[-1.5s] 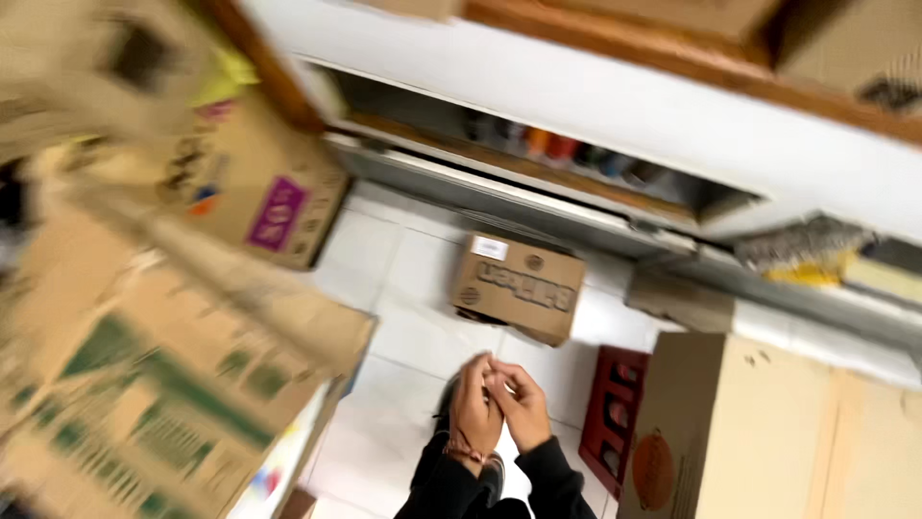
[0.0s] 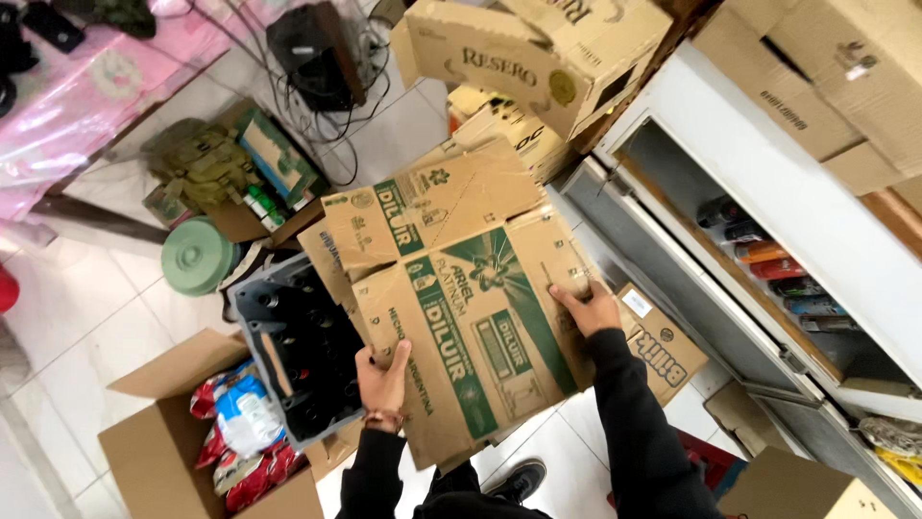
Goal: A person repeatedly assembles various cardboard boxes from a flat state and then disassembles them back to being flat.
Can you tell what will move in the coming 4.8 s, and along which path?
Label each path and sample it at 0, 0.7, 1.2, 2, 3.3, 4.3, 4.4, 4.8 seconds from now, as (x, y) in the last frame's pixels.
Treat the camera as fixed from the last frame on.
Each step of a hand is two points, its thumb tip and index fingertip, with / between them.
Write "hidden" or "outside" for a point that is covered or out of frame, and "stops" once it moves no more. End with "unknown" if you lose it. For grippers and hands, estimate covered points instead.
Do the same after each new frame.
brown and green Ariel cardboard box: (464, 300) (572, 338) (738, 454) outside outside outside outside outside
left hand: (409, 333)/(375, 341) (494, 370)/(467, 341) (632, 409)/(621, 401) outside outside outside outside outside
right hand: (550, 285)/(589, 279) (676, 375)/(679, 376) outside outside outside outside outside outside

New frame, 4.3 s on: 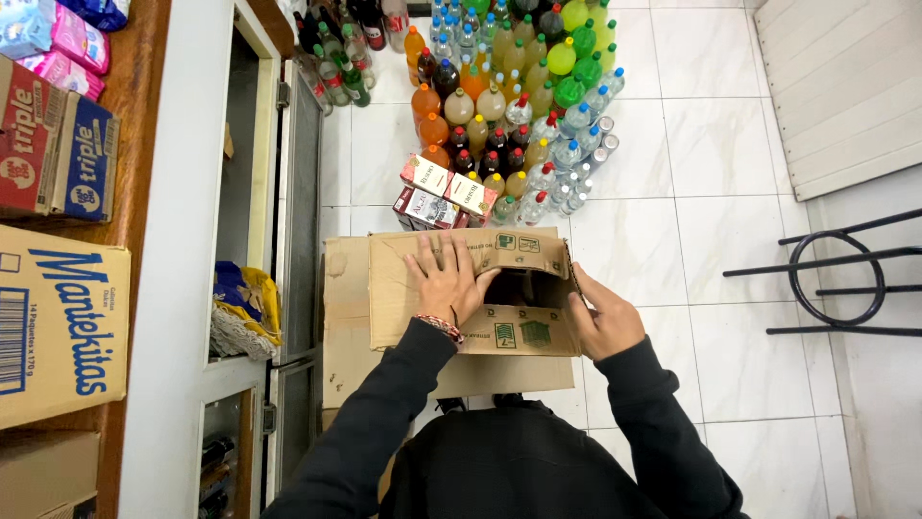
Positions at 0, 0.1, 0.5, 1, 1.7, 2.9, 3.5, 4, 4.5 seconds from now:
left hand: (500, 271)/(460, 236) (502, 257)/(459, 233) (498, 235)/(457, 229) (491, 229)/(453, 229) (455, 290)/(440, 276) (413, 243)/(407, 248) (403, 248)/(398, 258) (400, 237)/(394, 246) (438, 259)/(426, 257)
right hand: (573, 296)/(572, 264) (571, 304)/(570, 272) (568, 313)/(562, 286) (562, 319)/(554, 295) (466, 322)/(462, 303) (450, 362)/(492, 357) (448, 333)/(451, 323) (462, 363)/(460, 352) (442, 358)/(443, 342)

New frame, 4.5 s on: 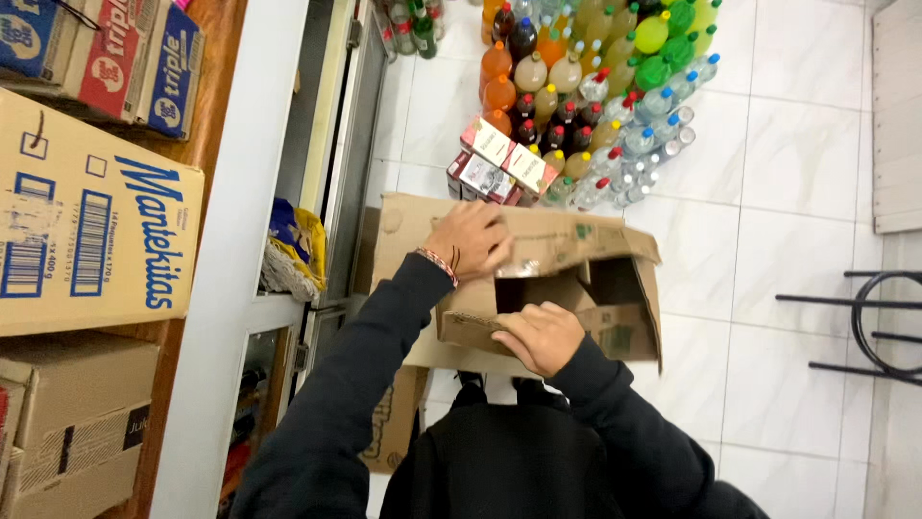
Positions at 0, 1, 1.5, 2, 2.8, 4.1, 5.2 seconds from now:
brown and green Ariel cardboard box: (542, 288) (538, 302) (543, 272) (528, 278) (513, 267) (519, 266) (527, 266)
left hand: (509, 237)/(497, 233) (422, 256)/(434, 250) (398, 244)/(424, 243) (466, 341)/(425, 264) (413, 285)/(401, 254) (455, 284)/(424, 278) (462, 281)/(438, 248)
right hand: (497, 339)/(500, 323) (680, 265)/(623, 272) (685, 271)/(636, 263) (634, 282)/(617, 258) (640, 256)/(650, 263) (628, 239)/(598, 226) (632, 217)/(628, 226)

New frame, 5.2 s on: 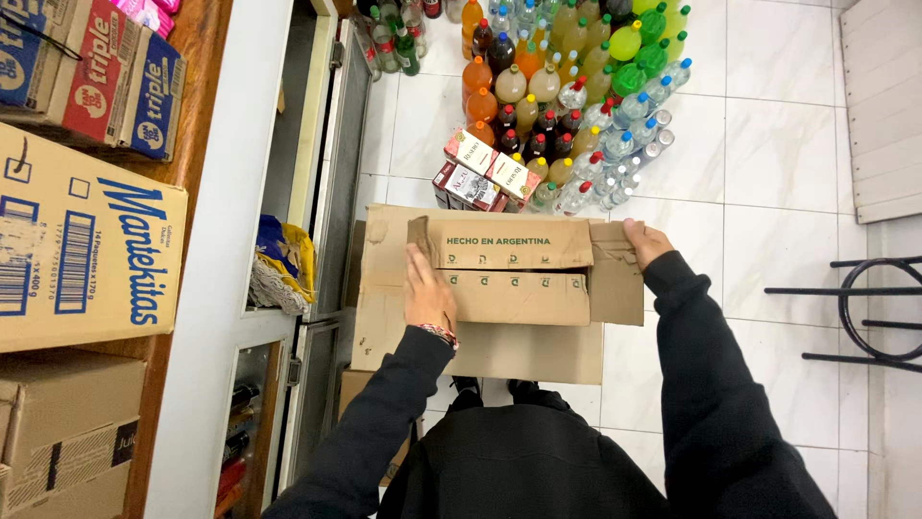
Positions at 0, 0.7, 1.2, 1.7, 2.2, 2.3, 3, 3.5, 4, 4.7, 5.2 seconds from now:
brown and green Ariel cardboard box: (511, 271) (506, 272) (500, 270) (498, 273) (506, 272) (506, 269) (509, 289) (511, 285) (502, 280) (501, 294) (505, 288)
left hand: (448, 289)/(423, 256) (539, 272)/(498, 217) (532, 242)/(485, 214) (521, 272)/(483, 230) (473, 258)/(460, 252) (469, 250)/(456, 246) (459, 229)/(444, 238) (457, 222)/(443, 230) (477, 246)/(465, 240) (539, 304)/(528, 249) (548, 290)/(547, 241)
right hand: (611, 218)/(609, 227) (594, 266)/(590, 239) (594, 282)/(580, 262) (524, 319)/(548, 272) (468, 300)/(483, 274) (468, 298)/(487, 271) (489, 301)/(508, 321) (480, 342)/(513, 357) (468, 308)/(489, 312) (577, 315)/(604, 284) (548, 289)/(587, 298)

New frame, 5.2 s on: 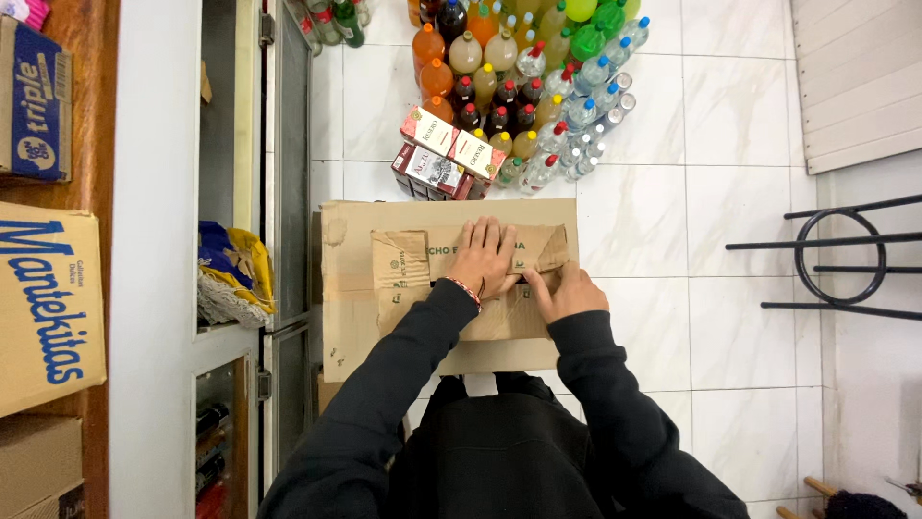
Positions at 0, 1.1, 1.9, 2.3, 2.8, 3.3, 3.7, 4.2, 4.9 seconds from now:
brown and green Ariel cardboard box: (473, 283) (441, 299) outside (358, 479) (342, 456) (344, 469) stops
left hand: (516, 278)/(511, 227) (373, 362)/(343, 339) outside outside (370, 486)/(356, 500) (388, 498)/outside outside outside outside
right hand: (517, 279)/(556, 284) (564, 259)/(540, 257) (412, 414)/(390, 398) (394, 393)/(375, 381) (366, 394)/(350, 383) (389, 438)/(378, 410) outside outside outside

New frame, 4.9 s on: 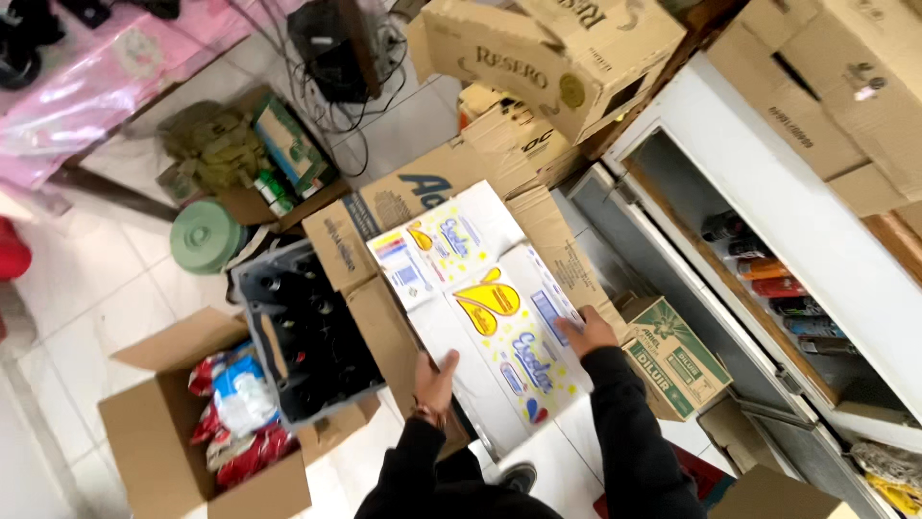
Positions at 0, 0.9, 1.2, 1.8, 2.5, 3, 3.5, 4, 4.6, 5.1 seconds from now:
white Escolar cardboard box: (483, 314) outside outside outside outside outside outside outside outside outside
left hand: (459, 346)/(442, 354) (703, 455)/(704, 430) outside/(797, 512) outside outside outside outside outside outside outside
right hand: (554, 319)/(576, 316) outside outside outside outside outside outside outside outside outside

